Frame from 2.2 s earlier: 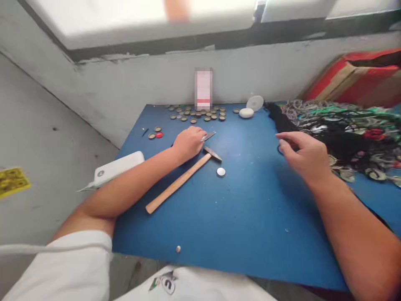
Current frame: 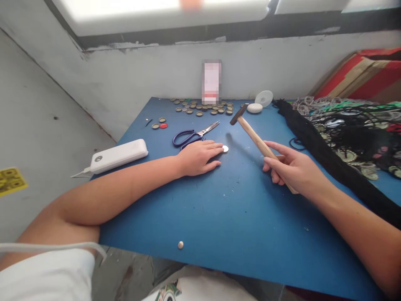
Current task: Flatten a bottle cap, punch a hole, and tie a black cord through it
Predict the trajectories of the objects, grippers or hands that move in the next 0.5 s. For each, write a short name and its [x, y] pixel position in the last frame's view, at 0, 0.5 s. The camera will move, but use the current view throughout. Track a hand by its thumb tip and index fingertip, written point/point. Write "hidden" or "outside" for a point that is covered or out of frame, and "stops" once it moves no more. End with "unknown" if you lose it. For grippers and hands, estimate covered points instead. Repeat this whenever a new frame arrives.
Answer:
white bottle cap: [224, 149] [217, 141]
left hand: [220, 163]/[226, 151] [214, 152]/[217, 145]

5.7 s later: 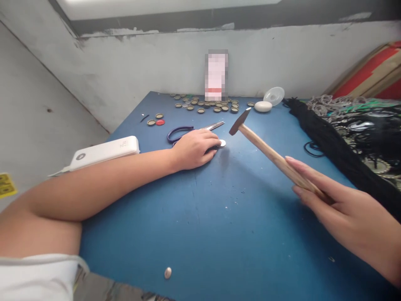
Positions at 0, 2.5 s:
right hand: [296, 188]/[288, 162] [300, 189]/[296, 160]

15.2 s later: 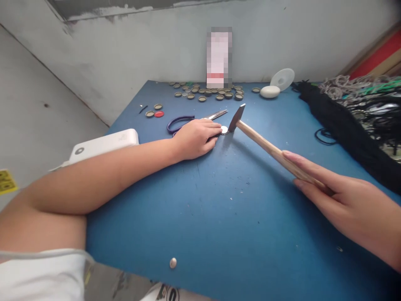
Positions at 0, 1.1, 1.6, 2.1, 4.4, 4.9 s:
wooden-handled hammer: [268, 147] [266, 150] [265, 148] [284, 129] [264, 147] [261, 147]
right hand: [299, 179]/[281, 155] [298, 184]/[281, 160] [297, 178]/[279, 156] [311, 182]/[301, 148] [308, 178]/[300, 146] [302, 177]/[286, 150]

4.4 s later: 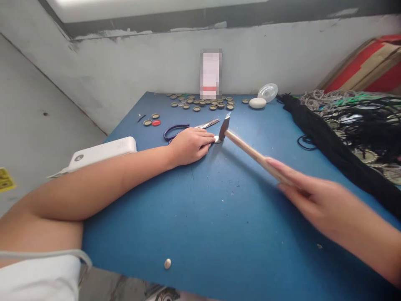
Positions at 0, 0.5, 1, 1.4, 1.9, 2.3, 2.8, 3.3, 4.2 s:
wooden-handled hammer: [252, 153] [249, 153] [255, 149] [259, 146] [254, 151] [260, 146] [273, 133] [255, 151] [256, 150]
right hand: [290, 180]/[282, 152] [284, 180]/[271, 156] unknown

